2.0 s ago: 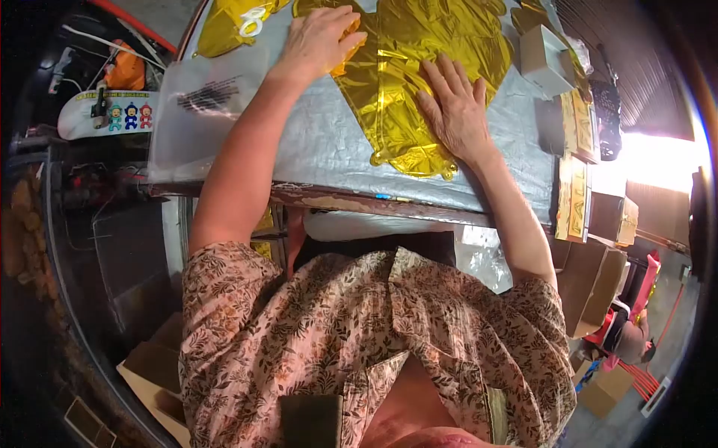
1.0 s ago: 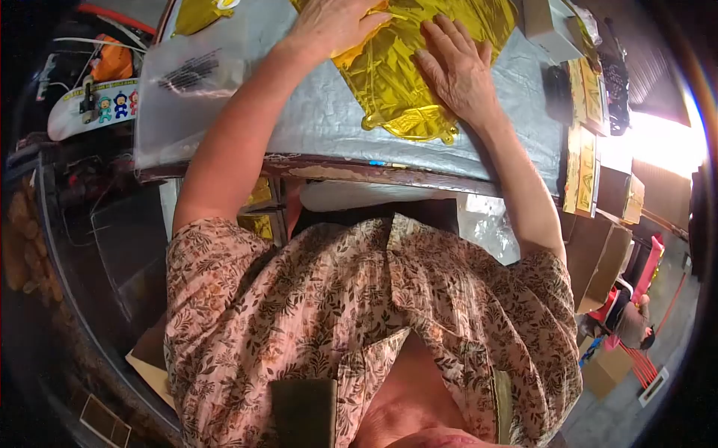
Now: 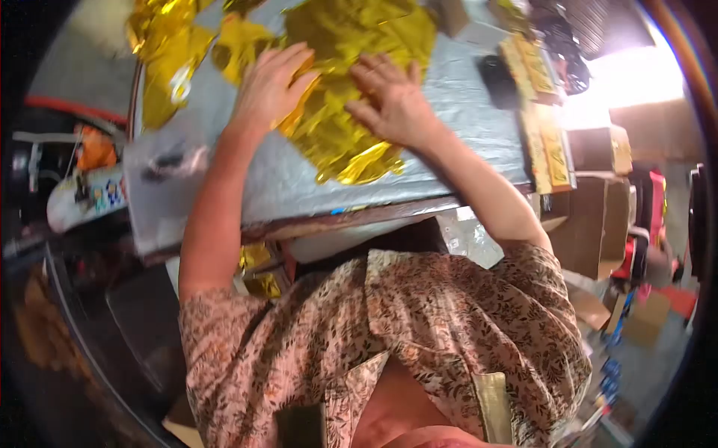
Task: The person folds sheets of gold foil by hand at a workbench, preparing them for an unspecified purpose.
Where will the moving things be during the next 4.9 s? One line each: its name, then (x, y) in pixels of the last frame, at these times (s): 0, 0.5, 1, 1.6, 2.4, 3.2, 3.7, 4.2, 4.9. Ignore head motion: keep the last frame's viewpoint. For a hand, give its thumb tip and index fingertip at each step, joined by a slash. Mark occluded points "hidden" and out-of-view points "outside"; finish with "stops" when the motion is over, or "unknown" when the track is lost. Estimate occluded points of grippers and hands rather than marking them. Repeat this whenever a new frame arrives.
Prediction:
long gold foil balloon: hidden hidden (510, 10) (524, 2) outside outside (508, 183) outside (347, 70)
left hand: (313, 75)/(307, 52) (306, 60)/(304, 39) (516, 4)/outside outside unknown
right hand: (351, 106)/(356, 68) (505, 23)/(503, 7) (524, 41)/(524, 38) outside (479, 3)/outside unknown

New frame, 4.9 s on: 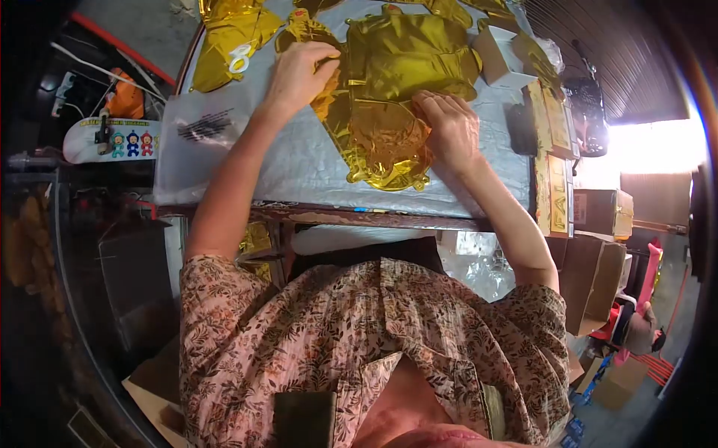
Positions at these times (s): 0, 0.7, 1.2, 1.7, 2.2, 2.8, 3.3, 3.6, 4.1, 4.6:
long gold foil balloon: (398, 90) (391, 99) (384, 104) (385, 112) (379, 118) (376, 125) (386, 109) stops
left hand: (335, 62)/(335, 49) (350, 76)/(350, 62) (348, 78)/(349, 64) (343, 73)/(347, 57) (349, 76)/(354, 60) (350, 79)/(351, 66) (361, 89)/(361, 70) stops
right hand: (419, 117)/(417, 99) (409, 88)/(407, 56) (388, 100)/(384, 73) stops

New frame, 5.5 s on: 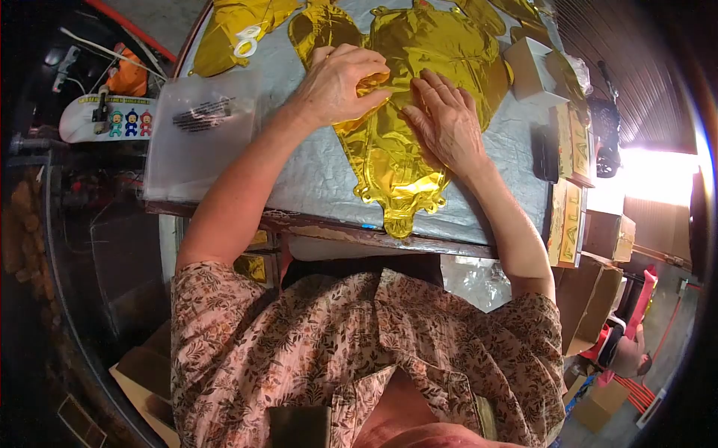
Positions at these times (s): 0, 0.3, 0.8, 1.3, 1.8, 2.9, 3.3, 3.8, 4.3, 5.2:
V-shaped gold foil balloon: (352, 137) (352, 137) (352, 137) (352, 137) (352, 137) (364, 125) (388, 125) (394, 131) (391, 133) (389, 144)
left hand: (383, 94)/(384, 70) (383, 94)/(384, 70) (383, 91)/(384, 71) (380, 89)/(383, 70) (322, 73)/(293, 66) (340, 55)/(320, 45) (381, 54)/(377, 55) (387, 80)/(388, 52) (397, 91)/(394, 56) (405, 95)/(395, 56)
right hand: (407, 110)/(420, 81) (410, 104)/(423, 75) (413, 107)/(421, 78) (411, 106)/(417, 80) (412, 105)/(418, 80) (412, 103)/(418, 80) (411, 104)/(418, 79) (412, 104)/(420, 78) (412, 104)/(419, 79) (419, 99)/(418, 77)

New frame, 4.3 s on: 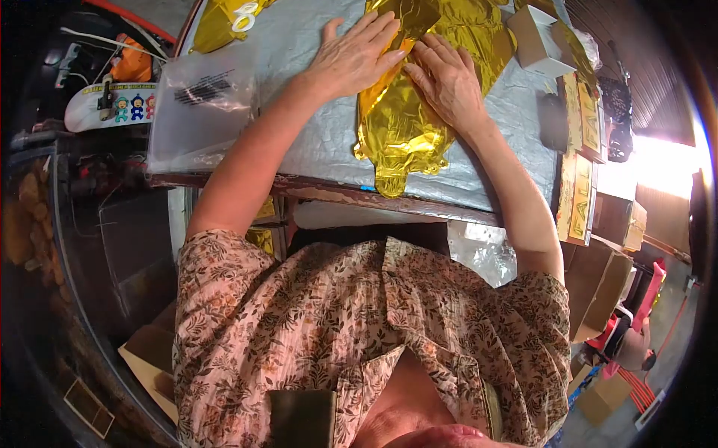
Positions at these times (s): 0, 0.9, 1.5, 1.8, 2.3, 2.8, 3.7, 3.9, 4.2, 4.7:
V-shaped gold foil balloon: (384, 90) (384, 94) (392, 95) (397, 85) (402, 75) (414, 77) (421, 83) (423, 82) (426, 84) (430, 85)
long gold foil balloon: (406, 90) (404, 95) (407, 94) (408, 85) (413, 80) (421, 82) (416, 94) stops
left hand: (395, 56)/(391, 22) (402, 58)/(392, 22) (390, 107)/(394, 52) (393, 113)/(387, 52) (391, 37)/(393, 12) (418, 25)/(426, 15) (411, 29)/(428, 13) stops
right hand: (410, 67)/(417, 43) (417, 62)/(415, 41) (416, 64)/(413, 43) (412, 65)/(409, 41) (410, 67)/(411, 41) (410, 66)/(411, 42) (468, 11)/(493, 19) outside outside (466, 19)/(454, 2)

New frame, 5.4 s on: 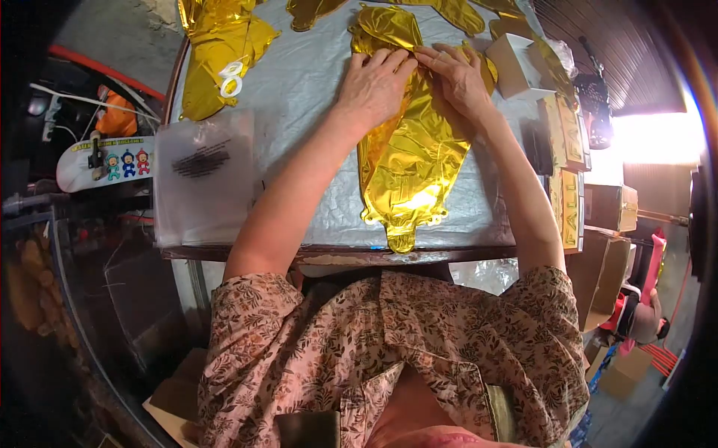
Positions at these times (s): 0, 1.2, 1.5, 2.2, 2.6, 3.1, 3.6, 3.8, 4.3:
V-shaped gold foil balloon: (415, 129) (418, 130) (423, 130) (421, 129) (420, 130) (425, 129) (435, 128) (439, 125) (423, 123)
left hand: (397, 82)/(412, 61) (401, 80)/(411, 60) (400, 79)/(411, 59) (400, 80)/(414, 59) (399, 81)/(414, 60) (401, 81)/(416, 61) (401, 79)/(416, 59) (402, 80)/(415, 59) (392, 86)/(389, 88)
right hand: (434, 71)/(416, 53) (431, 36)/(414, 22) (455, 78)/(431, 61) (453, 89)/(425, 65) (452, 83)/(429, 63) (471, 89)/(457, 72) (480, 86)/(492, 84) (480, 74)/(488, 73) (468, 83)/(446, 60)

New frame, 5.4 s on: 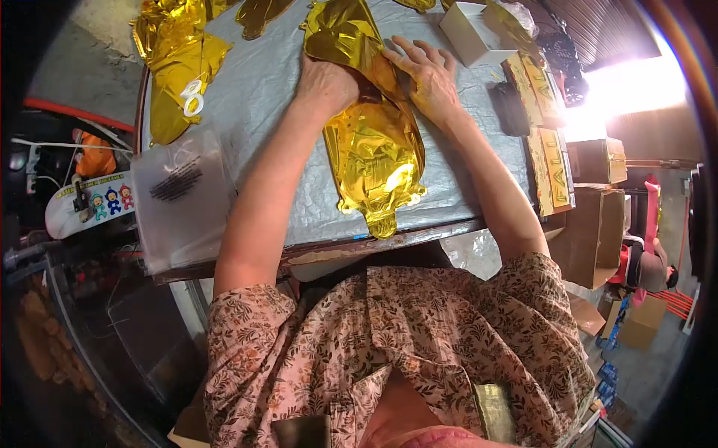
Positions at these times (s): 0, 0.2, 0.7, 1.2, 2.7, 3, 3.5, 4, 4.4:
V-shaped gold foil balloon: (379, 106) (376, 106) (370, 110) (360, 107) (364, 112) (357, 110) (366, 112) (364, 115) (368, 119)
left hand: (366, 67)/(367, 35) (361, 73)/(363, 43) (340, 80)/(340, 75) (257, 43)/(261, 27) (333, 73)/(339, 59) (293, 49)/(295, 39) (370, 60)/(367, 45) stops
right hand: (418, 74)/(387, 48) (410, 72)/(384, 50) (407, 71)/(381, 50) (404, 70)/(381, 48) (405, 71)/(381, 49) (404, 71)/(381, 49) (403, 72)/(381, 49) (376, 17)/(394, 7) (370, 24)/(388, 9)

